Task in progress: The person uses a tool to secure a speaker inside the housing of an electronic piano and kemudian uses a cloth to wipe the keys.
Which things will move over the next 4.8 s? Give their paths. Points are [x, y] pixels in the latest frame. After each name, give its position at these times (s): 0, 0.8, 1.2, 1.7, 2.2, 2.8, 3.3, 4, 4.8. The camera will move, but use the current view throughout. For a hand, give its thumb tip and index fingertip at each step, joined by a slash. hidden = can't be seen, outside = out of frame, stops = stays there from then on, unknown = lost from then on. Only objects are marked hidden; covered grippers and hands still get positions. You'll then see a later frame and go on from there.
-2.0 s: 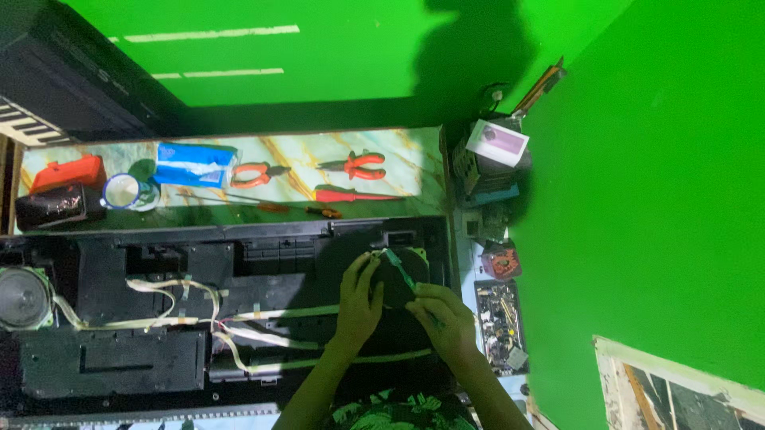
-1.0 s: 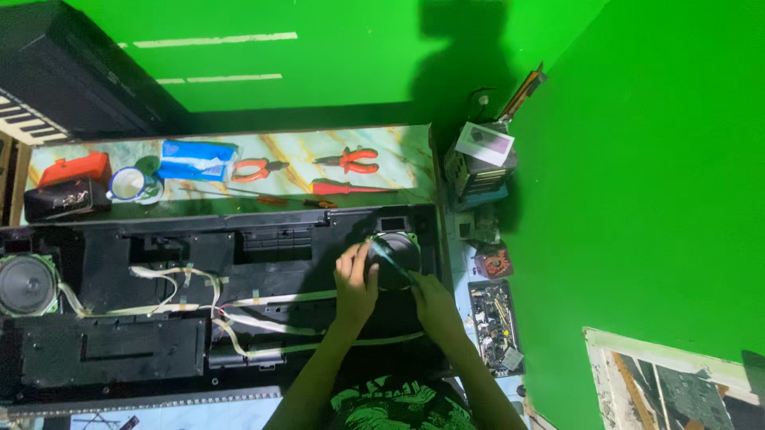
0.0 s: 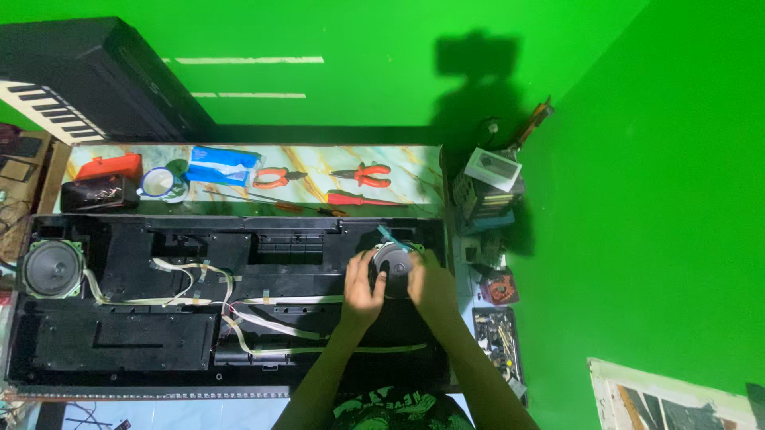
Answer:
teal toothbrush: [397, 241] [353, 248] [302, 271] [232, 298] [220, 267] [224, 219] [213, 191] [263, 182] [272, 203]
left hand: [382, 271]/[374, 249] [314, 297]/[309, 280] [237, 330]/[231, 308] [184, 350]/[178, 327] [181, 312]/[174, 288] [182, 257]/[174, 231] [176, 207]/[175, 185] [222, 185]/[220, 168] [244, 204]/[245, 188]
right hand: [418, 264]/[419, 253] [372, 275]/[374, 260] [329, 301]/[331, 286] [265, 327]/[264, 312] [253, 288]/[248, 278] [250, 239]/[251, 229] [240, 202]/[240, 189] [289, 193]/[287, 184] [288, 206]/[292, 203]

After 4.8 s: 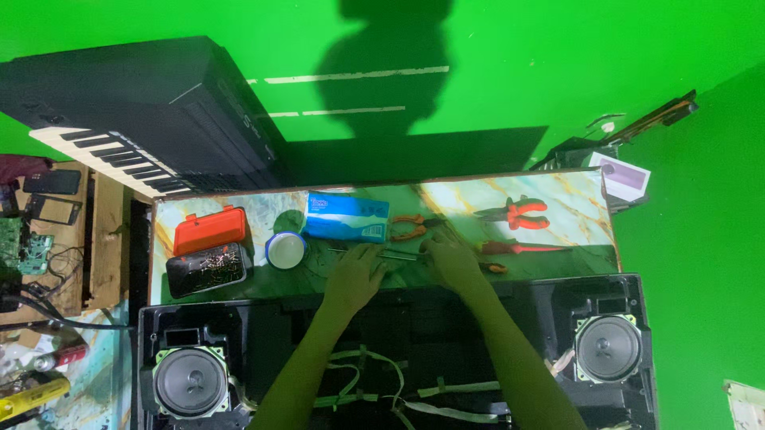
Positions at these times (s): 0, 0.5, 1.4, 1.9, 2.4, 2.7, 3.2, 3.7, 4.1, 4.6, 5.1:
black electronic piano housing with speakers: [397, 370] [397, 370] [397, 370] [397, 370] [397, 370] [397, 370] [397, 370] [396, 365] [395, 361] [395, 353] [395, 353]
left hand: [384, 267]/[380, 245] [385, 272]/[382, 250] outside/[399, 424] outside outside outside outside outside outside outside outside
right hand: [424, 257]/[425, 251] [424, 266]/[422, 249] [450, 429]/[453, 401] outside outside outside outside outside outside outside outside

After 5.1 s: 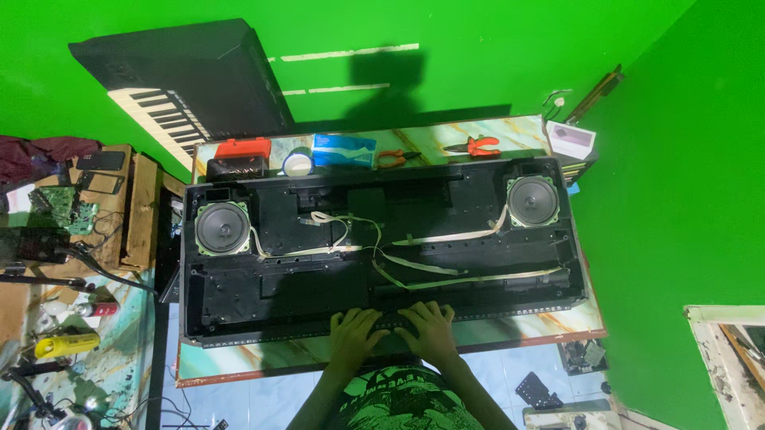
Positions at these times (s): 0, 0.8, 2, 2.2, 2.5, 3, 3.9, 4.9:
left hand: [387, 332]/[378, 312] [388, 331]/[377, 311] [382, 306]/[376, 292] [382, 306]/[376, 292] [389, 317]/[383, 301] [391, 327]/[384, 312] [333, 240]/[325, 222] [326, 172]/[302, 152]
right hand: [397, 332]/[401, 312] [398, 330]/[402, 310] [398, 316]/[396, 297] [403, 317]/[401, 297] [411, 320]/[408, 302] [416, 328]/[411, 308] [366, 242]/[358, 222] [344, 162]/[342, 140]

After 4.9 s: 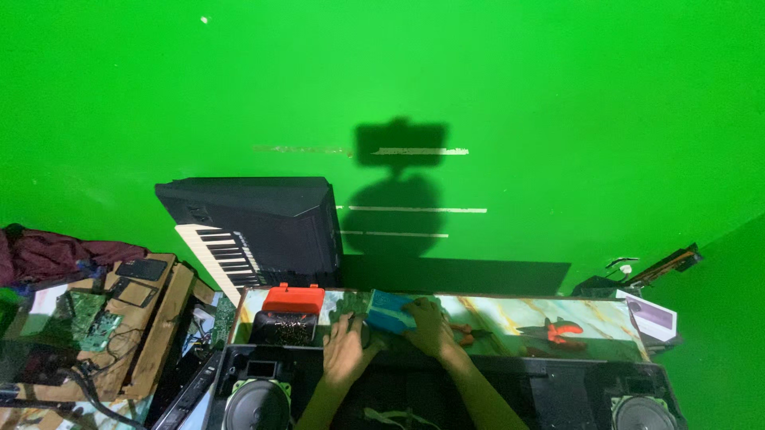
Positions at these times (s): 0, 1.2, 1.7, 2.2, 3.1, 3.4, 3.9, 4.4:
blue tissue pack: [397, 313] [401, 296] [400, 313] [416, 367] outside outside outside outside
white mug with blue rim: [354, 327] [358, 315] [360, 331] [366, 386] outside outside outside outside
left hand: [384, 347]/[359, 316] [380, 327]/[370, 294] [382, 342]/[373, 309] [394, 412]/[381, 363] outside outside outside outside
right hand: [403, 333]/[403, 306] [411, 317]/[403, 296] [414, 342]/[408, 315] [435, 408]/[427, 372] outside outside outside outside

